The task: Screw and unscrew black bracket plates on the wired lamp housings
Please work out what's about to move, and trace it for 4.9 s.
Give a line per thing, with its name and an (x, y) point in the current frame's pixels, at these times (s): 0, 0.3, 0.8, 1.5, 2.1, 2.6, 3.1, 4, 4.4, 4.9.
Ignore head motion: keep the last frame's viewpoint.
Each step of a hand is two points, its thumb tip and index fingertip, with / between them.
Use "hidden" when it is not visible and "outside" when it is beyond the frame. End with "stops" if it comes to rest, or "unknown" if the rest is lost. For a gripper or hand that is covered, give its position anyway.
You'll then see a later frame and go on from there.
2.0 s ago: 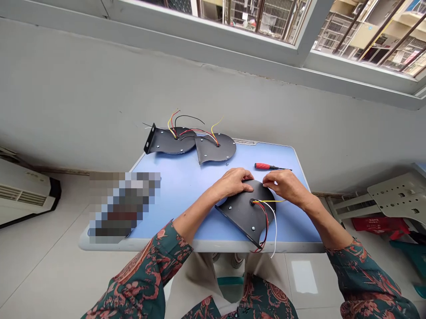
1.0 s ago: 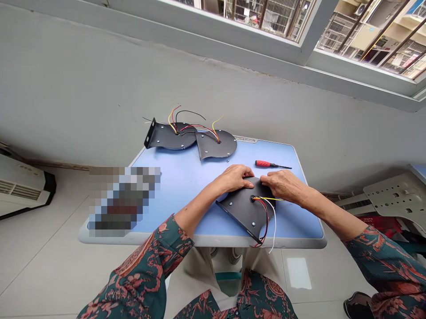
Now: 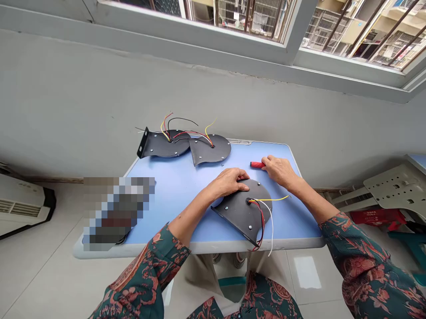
red-handled screwdriver: (264, 166) (286, 145) (276, 155) (272, 156) (272, 158) (270, 160) (274, 161) (277, 161) (275, 161) (276, 168)
left hand: (247, 189)/(250, 181) (247, 185)/(252, 172) (255, 185)/(259, 182) (254, 185)/(259, 185) (255, 185)/(259, 185) (260, 182)/(261, 183) (261, 183)/(260, 186) (261, 183)/(259, 187) (260, 183)/(260, 187) (239, 185)/(241, 181)
right hand: (263, 167)/(264, 166) (283, 141)/(285, 144) (272, 154)/(275, 154) (269, 156)/(271, 156) (267, 158)/(270, 157) (263, 162)/(271, 159) (271, 159)/(270, 139) (276, 155)/(277, 152) (269, 155)/(271, 149) (278, 168)/(280, 171)

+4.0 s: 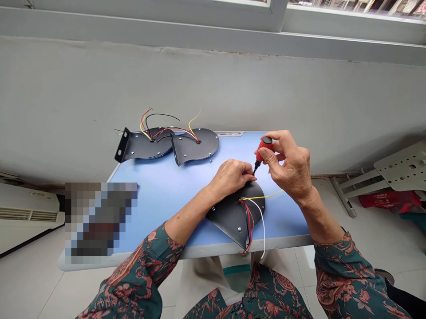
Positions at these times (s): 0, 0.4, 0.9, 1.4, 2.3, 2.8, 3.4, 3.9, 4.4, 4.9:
red-handled screwdriver: (261, 154) (259, 154) (263, 161) (263, 162) (263, 163) (259, 171) (251, 168) (264, 160) (264, 156) (263, 160)
left hand: (253, 178)/(251, 182) (251, 178)/(252, 183) (228, 182)/(231, 177) (216, 195)/(222, 187) (214, 192)/(222, 182) (216, 190)/(224, 182) (246, 177)/(244, 183) (256, 176)/(255, 179) (257, 177)/(252, 179) (253, 176)/(255, 181)
right hand: (259, 147)/(261, 143) (252, 147)/(254, 140) (266, 161)/(268, 165) unknown

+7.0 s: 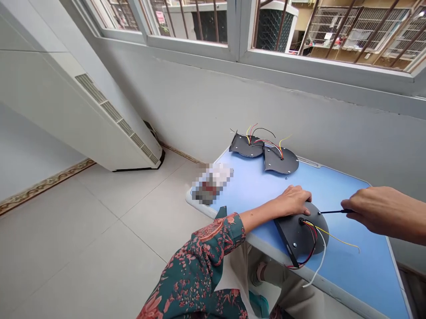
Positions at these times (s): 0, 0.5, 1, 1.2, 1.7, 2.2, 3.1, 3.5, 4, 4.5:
red-handled screwdriver: (349, 211) (347, 211) (348, 188) (338, 197) (317, 197) (336, 210) stops
small metal screw: (287, 177) (287, 177) hidden hidden hidden (375, 235) (369, 314) (370, 317) outside (339, 258)
left hand: (310, 214)/(310, 202) (306, 212)/(307, 204) (293, 191)/(294, 189) (282, 176)/(283, 177) (283, 181)/(285, 184) (398, 247)/(364, 235) outside outside outside outside
right hand: (340, 186)/(365, 200) (344, 218)/(353, 223) (366, 198)/(355, 200) (351, 204)/(344, 202) (330, 204)/(328, 203) (388, 251)/(380, 240) outside/(362, 309) outside/(370, 314) outside (345, 263)/(339, 262)

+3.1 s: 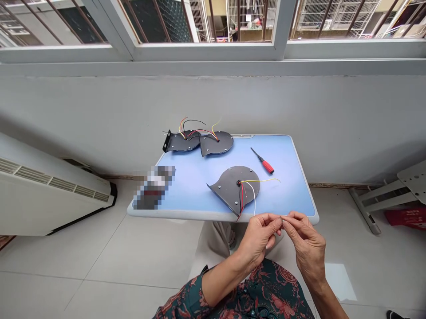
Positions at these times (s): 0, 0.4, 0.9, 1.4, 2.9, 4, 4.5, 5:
red-handled screwdriver: (264, 162) (264, 162) (264, 162) (264, 162) (264, 162) (264, 162) (283, 152) (309, 181)
small metal screw: (282, 218) (280, 219) (280, 222) (264, 194) hidden hidden hidden hidden
left hand: (287, 218)/(282, 227) (286, 220)/(277, 226) (284, 217)/(276, 226) (265, 233)/(268, 233) (240, 206)/(251, 195) (239, 206)/(250, 197) (243, 201)/(253, 195) (248, 202)/(258, 196)
right hand: (283, 223)/(280, 218) (284, 225)/(280, 217) (283, 224)/(280, 221) (267, 195)/(264, 196) (262, 188)/(262, 196) (270, 168)/(276, 174) (284, 158)/(281, 157) (308, 174)/(309, 178)

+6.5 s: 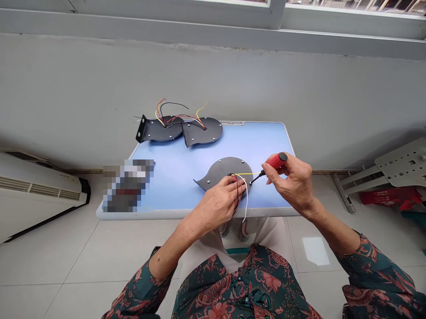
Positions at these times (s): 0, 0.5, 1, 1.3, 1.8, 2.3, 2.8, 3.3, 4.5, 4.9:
red-handled screwdriver: (269, 167) (264, 164) (262, 163) (261, 160) (264, 163) (262, 164) (261, 165) (260, 166) (258, 155) (257, 158)
left hand: (237, 194)/(249, 190) (252, 173)/(254, 172) (255, 177)/(253, 180) (252, 175)/(256, 181) (256, 177)/(255, 179) (251, 174)/(254, 181) (254, 177)/(253, 179) (251, 175)/(256, 173) (219, 200)/(220, 205) (220, 201)/(220, 205)
right hand: (264, 164)/(268, 172) (252, 161)/(267, 171) (266, 160)/(263, 158) (261, 156)/(267, 156) (255, 155)/(268, 162) (258, 158)/(265, 162) (259, 160)/(262, 160) (264, 161)/(261, 162) (254, 145)/(263, 157) (256, 153)/(250, 153)

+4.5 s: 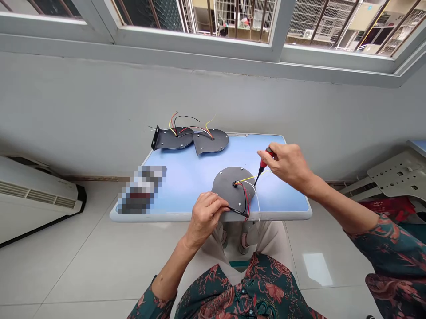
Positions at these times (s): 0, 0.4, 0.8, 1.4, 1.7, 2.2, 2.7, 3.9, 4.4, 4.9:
black wired lamp housing with bracket plate: (233, 190) (233, 189) (234, 189) (234, 191) (234, 192) (233, 193) (233, 193) (231, 194) (233, 195) (244, 195)
red-handled screwdriver: (264, 162) (264, 164) (266, 164) (277, 143) (254, 145) (247, 147) (246, 149) (243, 145) (245, 144) (247, 153)
left hand: (228, 203)/(228, 208) (228, 204)/(228, 208) (228, 203)/(228, 209) (226, 193)/(229, 194) (234, 165)/(240, 159) (234, 168)/(241, 166) (235, 166)/(241, 167) (241, 166)/(240, 169) (237, 174)/(238, 171) (239, 173)/(239, 172)
right hand: (260, 153)/(268, 164) (263, 160)/(257, 160) (259, 159)/(266, 164) (278, 130)/(279, 137) (252, 134)/(255, 139) (244, 138)/(248, 143) (243, 138)/(247, 143) (239, 136)/(240, 137) (243, 147)/(250, 145) (251, 151)/(249, 156)

